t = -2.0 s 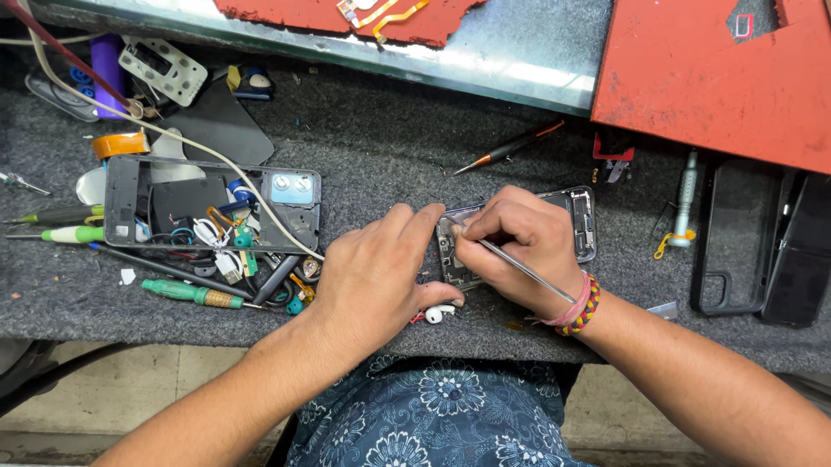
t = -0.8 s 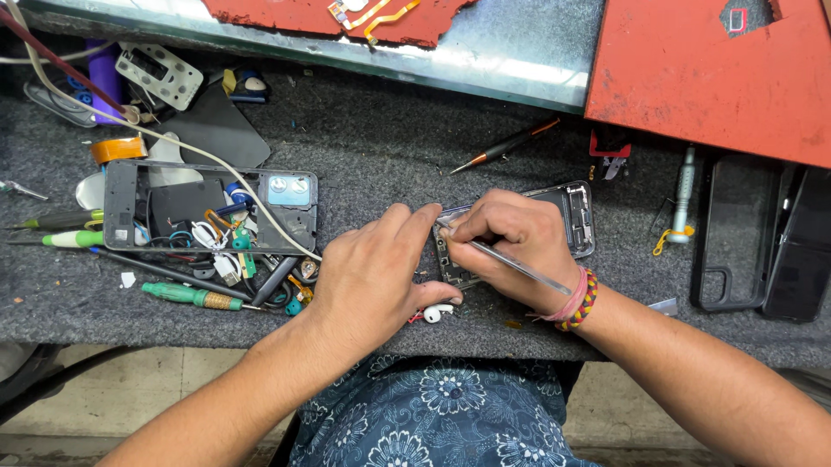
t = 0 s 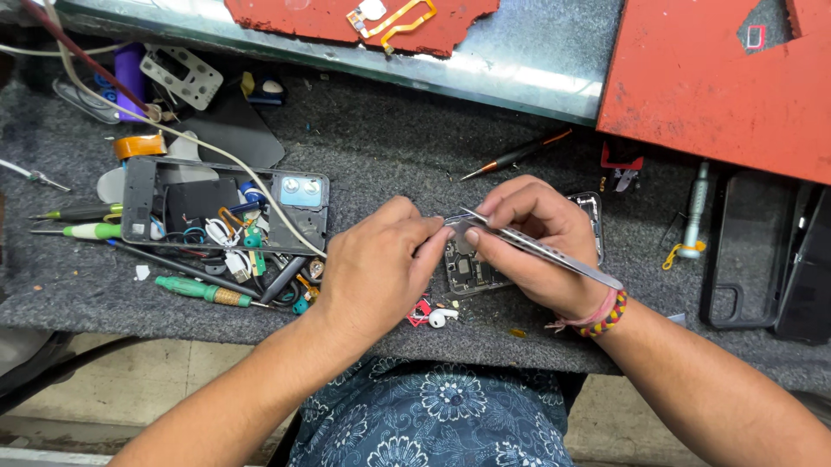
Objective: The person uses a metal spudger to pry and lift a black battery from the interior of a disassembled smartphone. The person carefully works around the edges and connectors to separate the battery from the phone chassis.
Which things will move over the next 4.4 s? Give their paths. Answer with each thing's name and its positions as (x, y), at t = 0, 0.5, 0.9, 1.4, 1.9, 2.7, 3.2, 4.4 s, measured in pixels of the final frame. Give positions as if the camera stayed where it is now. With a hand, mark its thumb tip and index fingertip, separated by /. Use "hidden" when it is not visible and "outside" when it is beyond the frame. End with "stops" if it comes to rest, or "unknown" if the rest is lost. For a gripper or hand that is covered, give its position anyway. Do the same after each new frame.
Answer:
metal tweezers (pry tool): (541, 249) (528, 252) (532, 257) (528, 258) (523, 255) (528, 250) (533, 244) (525, 251)
left hand: (447, 238)/(439, 229) (438, 229)/(425, 226) (421, 243)/(424, 215) (437, 253)/(434, 221) (438, 252)/(434, 221) (437, 251)/(434, 219) (445, 243)/(434, 224) (421, 224)/(402, 228)
right hand: (479, 240)/(494, 228) (480, 253)/(491, 241) (481, 250)/(494, 246) (475, 249)/(490, 248) (469, 248)/(484, 246) (472, 251)/(487, 250) (479, 242)/(496, 235) (472, 251)/(487, 243)

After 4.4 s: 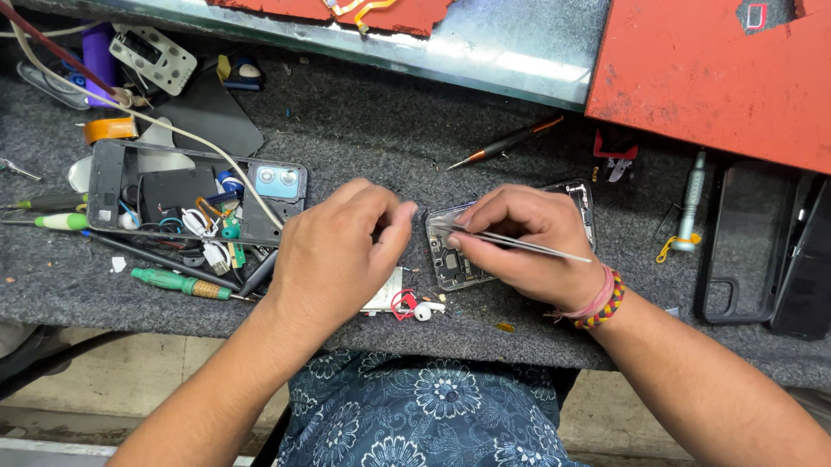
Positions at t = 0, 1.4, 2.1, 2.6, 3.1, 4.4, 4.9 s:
metal tweezers (pry tool): (514, 243) (502, 255) (501, 254) (501, 257) (502, 256) (512, 259) (505, 260)
left hand: (407, 215)/(388, 220) (415, 242)/(420, 220) stops

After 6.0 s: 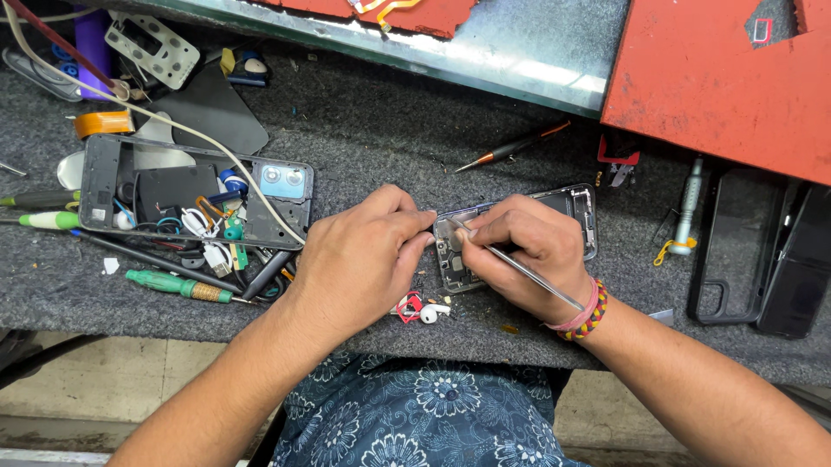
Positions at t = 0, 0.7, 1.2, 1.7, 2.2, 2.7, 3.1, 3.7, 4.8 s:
metal tweezers (pry tool): (518, 265) (513, 271) (517, 270) (517, 269) (498, 297) (504, 291) (504, 289) (500, 290) (605, 256)
left hand: (427, 241)/(431, 220) (427, 240)/(431, 221) (428, 240)/(431, 220) (429, 238)/(432, 219) (432, 243)/(435, 209) (460, 310)/(440, 217) (459, 308)/(441, 214) (457, 306)/(442, 212) (456, 310)/(440, 202)
right hand: (461, 242)/(478, 243) (455, 246)/(475, 243) (461, 242)/(480, 244) (459, 246)/(475, 244) (472, 255)/(452, 232) (473, 238)/(459, 216) (479, 238)/(460, 216) (480, 239)/(459, 215) (541, 217)/(550, 214)

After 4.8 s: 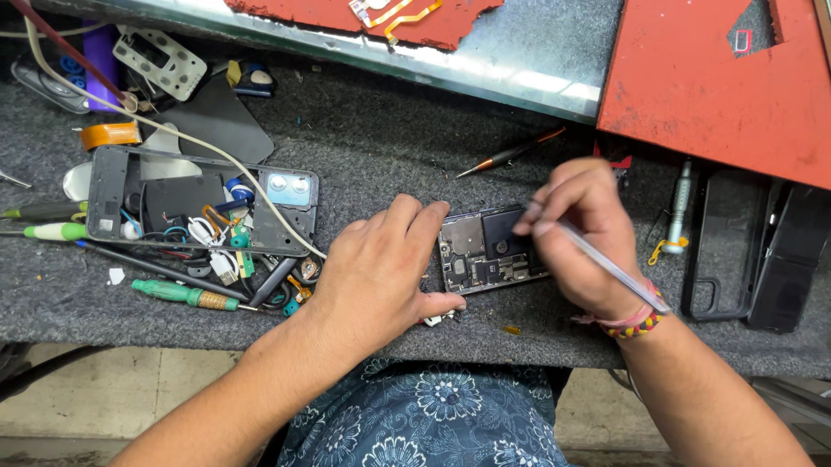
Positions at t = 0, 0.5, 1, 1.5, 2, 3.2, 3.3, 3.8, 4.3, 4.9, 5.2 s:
metal tweezers (pry tool): (600, 258) (553, 249) (540, 251) (543, 254) (547, 257) (575, 235) (577, 235) (561, 240) (546, 242) (551, 251) (544, 253)
right hand: (537, 222)/(546, 218) (498, 231)/(522, 236) (487, 239)/(507, 240) (487, 235)/(509, 239) (492, 233)/(516, 240) (520, 223)/(549, 232) (517, 224)/(546, 230) (501, 232)/(525, 232) (491, 234)/(512, 235) stops

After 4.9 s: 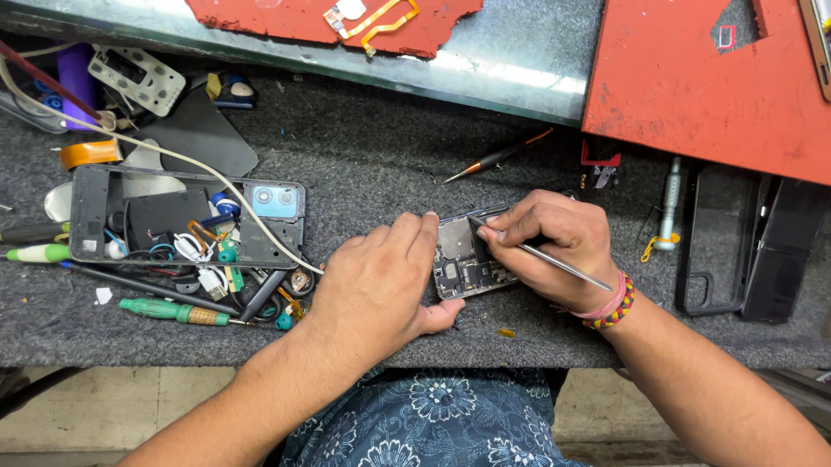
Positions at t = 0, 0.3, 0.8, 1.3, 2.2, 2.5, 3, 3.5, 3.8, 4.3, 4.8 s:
metal tweezers (pry tool): (541, 256) (535, 257) (544, 287) (509, 299) (516, 289) (662, 254) (585, 250) (550, 271) (502, 259) (470, 271) (476, 273)
opened smartphone with black battery: (508, 249) (507, 249) (508, 245) (513, 247) (513, 250) (511, 263) (509, 269) stops
left hand: (456, 313)/(428, 218) (455, 312)/(428, 219) (458, 310)/(429, 217) (460, 313)/(430, 220) (462, 312)/(430, 221) (456, 316)/(426, 229) (440, 321)/(430, 235) (443, 325)/(430, 235) (440, 325)/(434, 227) (439, 325)/(430, 232) (437, 328)/(426, 233)
right hand: (482, 240)/(504, 243) (480, 244)/(498, 245) (506, 237)/(498, 225) (487, 242)/(477, 219) (497, 230)/(496, 219) (577, 216)/(587, 205) (536, 252)/(543, 242) (512, 246)/(499, 239) (471, 245)/(468, 222) (474, 234)/(481, 236) (475, 249)/(479, 232)

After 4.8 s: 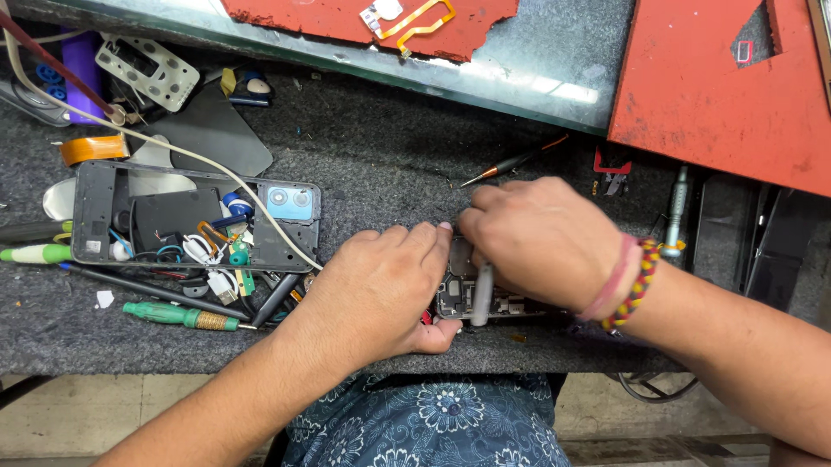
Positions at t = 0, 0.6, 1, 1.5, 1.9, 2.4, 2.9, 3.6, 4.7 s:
metal tweezers (pry tool): (486, 278) (560, 266) (556, 279) (556, 280) (566, 279) (581, 275) (617, 272) (595, 262) (590, 258)
right hand: (485, 253)/(490, 236) (512, 263)/(531, 262) (501, 261)/(531, 267) (508, 259)/(536, 268) (517, 257)/(545, 267) (531, 254)/(559, 266) (563, 250)/(591, 264) (551, 258)/(568, 259) (538, 249)/(557, 254)

